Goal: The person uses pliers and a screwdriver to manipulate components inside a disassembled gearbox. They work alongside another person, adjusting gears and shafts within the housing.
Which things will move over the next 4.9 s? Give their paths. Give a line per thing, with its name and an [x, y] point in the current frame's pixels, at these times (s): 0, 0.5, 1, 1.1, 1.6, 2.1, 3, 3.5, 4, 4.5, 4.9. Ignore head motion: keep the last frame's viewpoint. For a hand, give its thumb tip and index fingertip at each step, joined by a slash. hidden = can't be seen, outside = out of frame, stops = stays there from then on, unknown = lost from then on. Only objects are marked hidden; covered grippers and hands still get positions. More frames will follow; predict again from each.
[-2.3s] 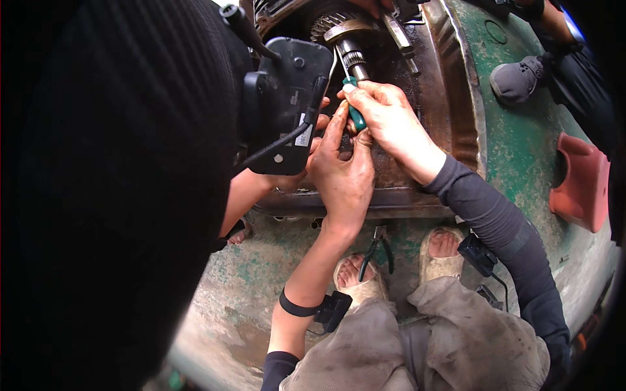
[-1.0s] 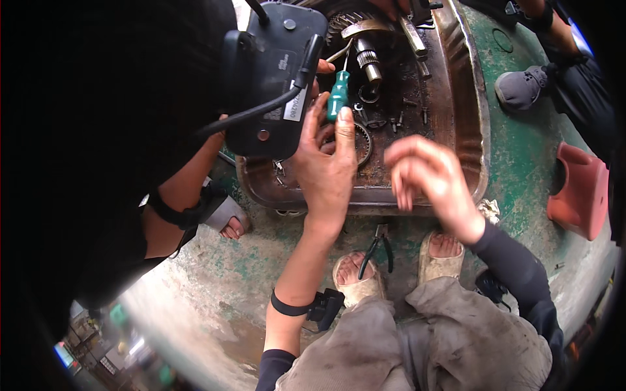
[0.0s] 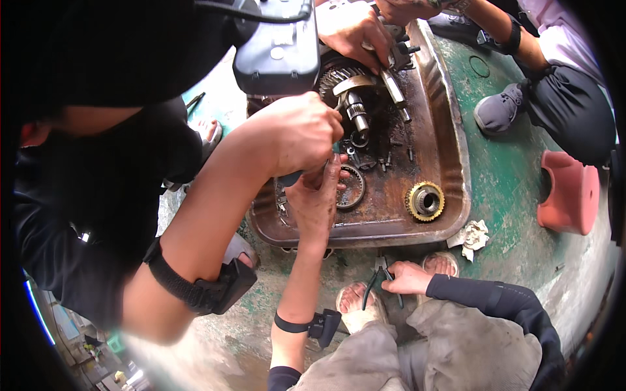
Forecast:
green-handled snap ring pliers: [380, 279] [382, 290] [388, 291] [387, 293] [388, 292] [389, 288] [402, 297] [392, 288] [393, 284] [398, 270] [410, 267]
left hand: [336, 157]/[334, 153] [336, 150]/[342, 147] [356, 147]/[352, 143] [350, 146]/[345, 138] [349, 146]/[344, 140] [355, 155]/[340, 148] [363, 209]/[360, 201] [369, 215]/[365, 208] [370, 219]/[366, 210] [382, 184]/[377, 178] [390, 172]/[387, 167]
right hand: [385, 283]/[393, 281] [384, 294]/[382, 297] [400, 304]/[394, 302] [399, 306]/[394, 304] [397, 306]/[390, 302] [401, 304]/[398, 302] [411, 313]/[412, 312] [400, 309]/[399, 304] [402, 305]/[401, 301] [405, 289]/[403, 286] [405, 286]/[401, 284]

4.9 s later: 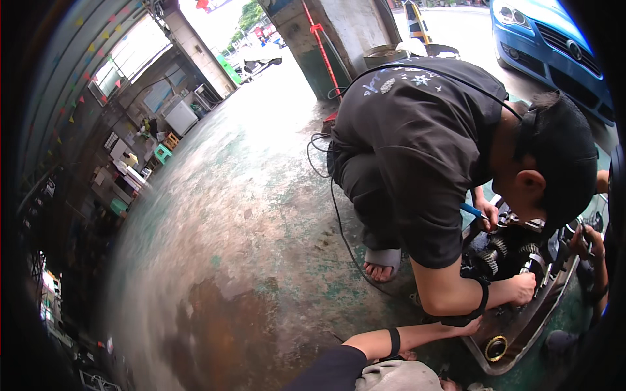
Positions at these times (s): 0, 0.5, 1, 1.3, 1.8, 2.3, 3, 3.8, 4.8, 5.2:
green-handled snap ring pliers: [453, 374] [465, 377] [478, 381] [511, 334] [522, 299] [525, 286] [523, 282] [524, 284] stops
left hand: [480, 326]/[481, 322] [477, 326]/[471, 324] [473, 325]/[466, 324] [475, 328]/[467, 326] [504, 312]/[502, 308] [510, 301]/[510, 298] [517, 295]/[513, 293] [515, 290]/[513, 294] [528, 283]/[519, 291] [525, 283]/[519, 290]
right hand: [431, 384]/[431, 381] [429, 388]/[428, 385] outside/[467, 385] [522, 335]/[518, 325] [513, 317]/[511, 314] [522, 299]/[513, 300] [517, 296]/[511, 296] [528, 298]/[515, 289] [528, 293]/[516, 286] [521, 297]/[510, 286]

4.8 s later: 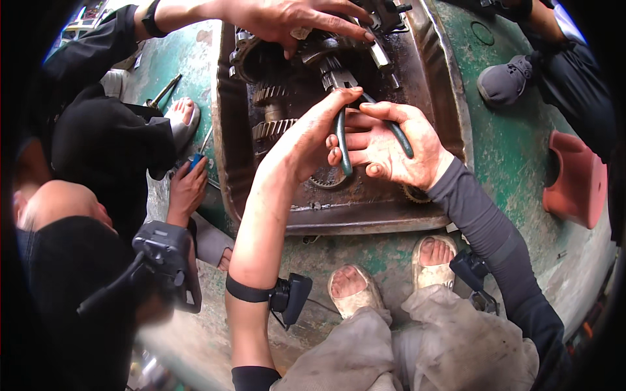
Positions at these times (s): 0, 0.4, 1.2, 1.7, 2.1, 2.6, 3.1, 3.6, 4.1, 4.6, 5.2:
left hand: [356, 89]/[357, 110] [349, 94]/[356, 108] [349, 89]/[352, 112] [348, 81]/[352, 102] [350, 81]/[354, 99] [347, 89]/[371, 102] [353, 93]/[370, 93] [351, 97]/[377, 98] [351, 112]/[366, 104] [365, 129]/[364, 112] [354, 131]/[380, 100]
right hand: [372, 100]/[336, 120] [364, 122]/[326, 130] [370, 104]/[337, 126] [384, 104]/[366, 96] [383, 101]/[370, 95] [391, 91]/[382, 91] [401, 85]/[390, 81] [401, 84]/[390, 79] [395, 88]/[383, 85] [372, 90]/[366, 85] [388, 130]/[384, 124]

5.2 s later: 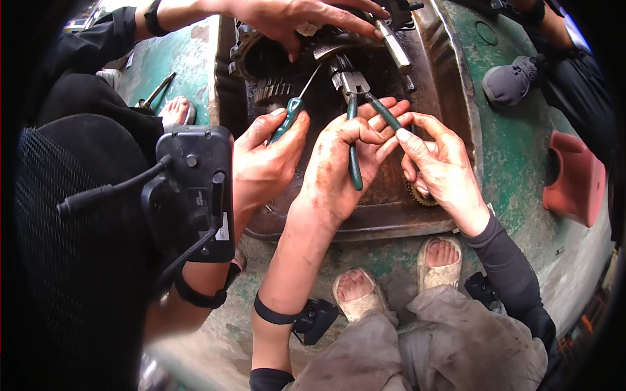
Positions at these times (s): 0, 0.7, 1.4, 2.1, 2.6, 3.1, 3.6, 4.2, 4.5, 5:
green-handled snap ring pliers: [361, 101] [358, 96] [357, 95] [357, 90] [356, 93] [358, 92] [357, 95] [359, 94] [378, 97] [358, 96]
left hand: [371, 134]/[394, 102] [370, 122]/[382, 88] [370, 111]/[386, 84] [370, 108]/[378, 85] [365, 101]/[375, 84] [357, 73]/[393, 86] [368, 76]/[380, 89] [367, 80]/[378, 93] [388, 77]/[398, 96] [350, 75]/[381, 92]
right hand: [405, 134]/[397, 126] [404, 122]/[399, 108] [398, 105]/[400, 108] [406, 103]/[412, 100] [402, 116]/[355, 169] [403, 122]/[346, 132] [404, 131]/[349, 128] [388, 147]/[361, 139] [427, 150]/[359, 142] [401, 134]/[346, 142]

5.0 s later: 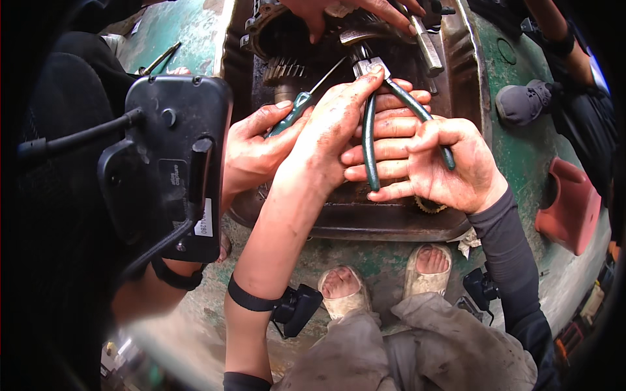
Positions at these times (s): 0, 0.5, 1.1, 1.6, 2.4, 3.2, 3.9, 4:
left hand: [375, 66]/[403, 90] [387, 95]/[395, 107] [370, 92]/[386, 104] [405, 172]/[358, 108] [454, 167]/[423, 107] [440, 145]/[415, 104] [369, 141]/[344, 105] [376, 140]/[352, 103]
right hand: [423, 138]/[362, 136] [413, 119]/[376, 125] [415, 104]/[370, 118] [406, 135]/[362, 131] [403, 141]/[409, 144] [412, 147]/[397, 131] [417, 156]/[355, 135] [417, 155]/[358, 132]

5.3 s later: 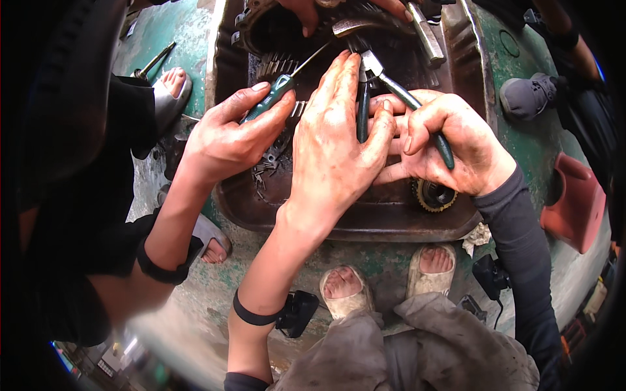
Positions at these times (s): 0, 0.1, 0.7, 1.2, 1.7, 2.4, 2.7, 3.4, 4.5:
left hand: [381, 109]/[350, 64] [375, 109]/[351, 62] [355, 104]/[344, 70] [366, 95]/[351, 60] [367, 85]/[354, 60] [369, 87]/[355, 52] [372, 89]/[353, 54] [371, 119]/[337, 79] [376, 131]/[394, 154]
right hand: [415, 142]/[381, 117] [412, 139]/[379, 116] [412, 139]/[355, 111] [425, 136]/[368, 103] [425, 146]/[352, 112] [418, 132]/[371, 128] [413, 131]/[408, 146] [419, 154]/[359, 121] [411, 82]/[389, 92]

